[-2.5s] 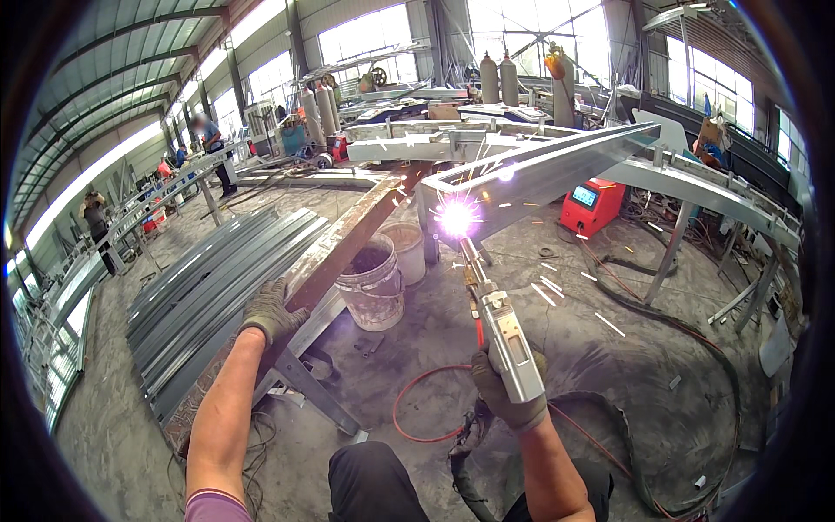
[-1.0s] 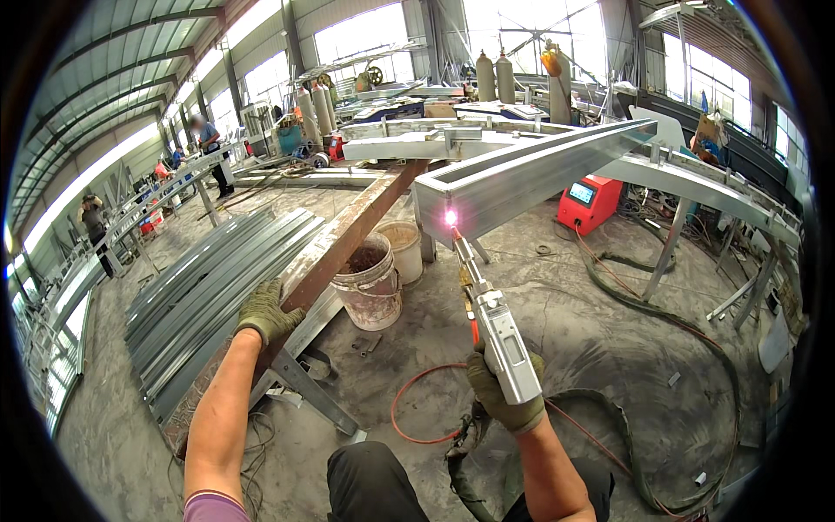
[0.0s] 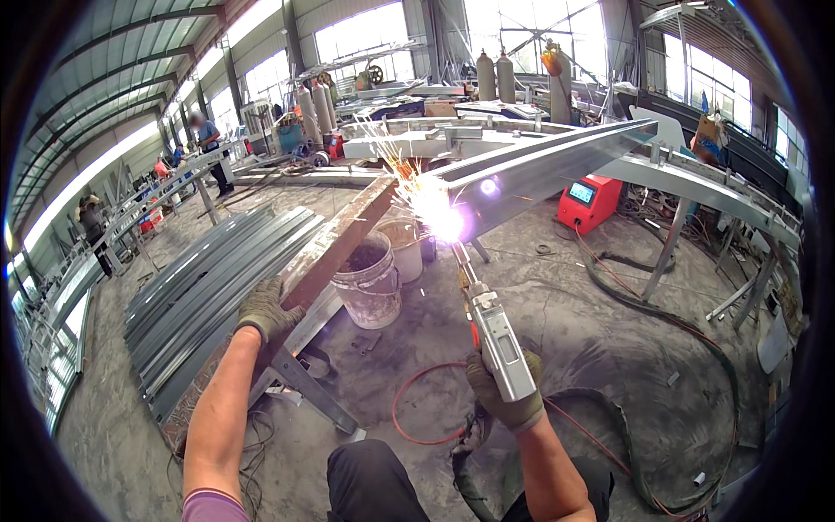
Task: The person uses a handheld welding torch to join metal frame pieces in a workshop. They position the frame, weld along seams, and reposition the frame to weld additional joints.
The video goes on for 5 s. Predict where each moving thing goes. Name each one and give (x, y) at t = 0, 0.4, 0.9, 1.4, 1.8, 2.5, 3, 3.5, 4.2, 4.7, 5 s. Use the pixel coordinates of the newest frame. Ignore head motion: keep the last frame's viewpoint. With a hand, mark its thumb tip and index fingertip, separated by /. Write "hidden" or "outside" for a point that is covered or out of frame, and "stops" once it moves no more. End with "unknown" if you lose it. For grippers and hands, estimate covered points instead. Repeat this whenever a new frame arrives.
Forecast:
silver handheld welding torch: (497, 338) (458, 366) (528, 343) (516, 340) (516, 338) (513, 337) (510, 337) (518, 344) (519, 341) (525, 318) (541, 327)
right hand: (474, 360)/(481, 361) (444, 400)/(447, 383) (496, 366)/(499, 354) (488, 360)/(488, 350) (488, 358)/(489, 347) (484, 361)/(489, 357) (485, 355)/(486, 355) (487, 365)/(489, 352) (489, 368)/(494, 360) (505, 348)/(506, 333) (513, 359)/(514, 344)

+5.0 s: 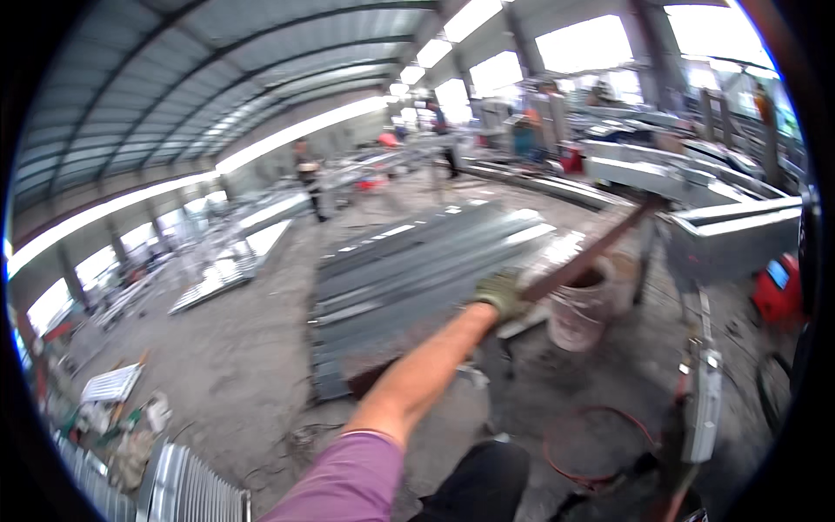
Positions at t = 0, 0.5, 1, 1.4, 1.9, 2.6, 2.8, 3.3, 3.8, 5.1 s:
silver handheld welding torch: (702, 391) (683, 406) (676, 404) (673, 403) (672, 403) (671, 403) (669, 402) (668, 400) (679, 400) (702, 357)
right hand: (669, 415)/(676, 401) (656, 418)/(662, 410) (648, 420)/(656, 414) (644, 420)/(653, 415) (645, 419)/(652, 417) (646, 417)/(652, 417) (648, 413)/(652, 416) (645, 416)/(649, 416) (649, 416)/(658, 412) (672, 378)/(678, 370)

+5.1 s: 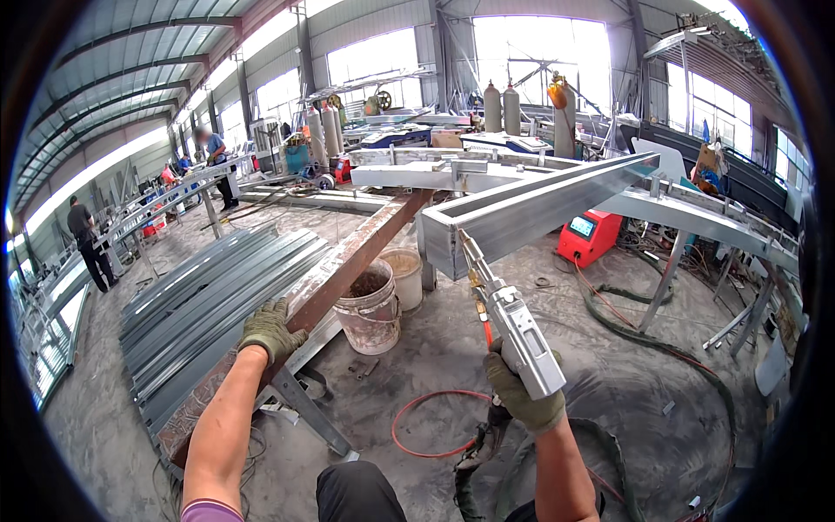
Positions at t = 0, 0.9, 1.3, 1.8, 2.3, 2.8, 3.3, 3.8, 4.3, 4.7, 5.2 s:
silver handheld welding torch: (519, 334) (514, 336) (511, 334) (526, 341) (508, 340) (505, 333) (502, 334) (499, 335) (513, 336) (502, 332) (496, 333)
right hand: (490, 362)/(495, 353) (484, 363)/(489, 353) (483, 361)/(488, 354) (492, 366)/(500, 349) (480, 368)/(486, 352) (477, 359)/(482, 349) (476, 362)/(479, 348) (475, 358)/(478, 352) (482, 361)/(485, 350) (474, 357)/(479, 342) (471, 359)/(476, 350)

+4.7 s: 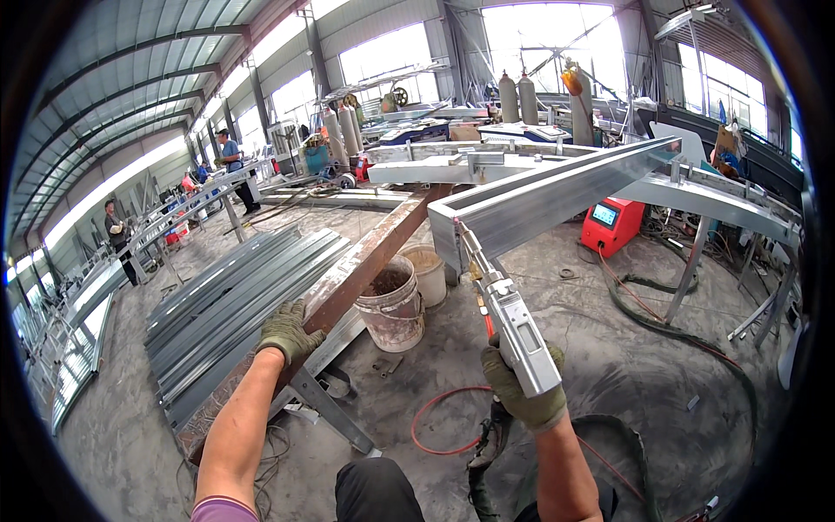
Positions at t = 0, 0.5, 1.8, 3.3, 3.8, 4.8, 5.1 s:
silver handheld welding torch: (518, 330) (512, 331) (509, 334) (531, 337) (536, 343) (604, 325) (630, 334)
right hand: (489, 356)/(494, 340) (487, 358)/(491, 348) (484, 354)/(489, 357) (501, 363)/(506, 347) (505, 368)/(510, 358) (568, 354)/(570, 341) (596, 358)/(598, 352)

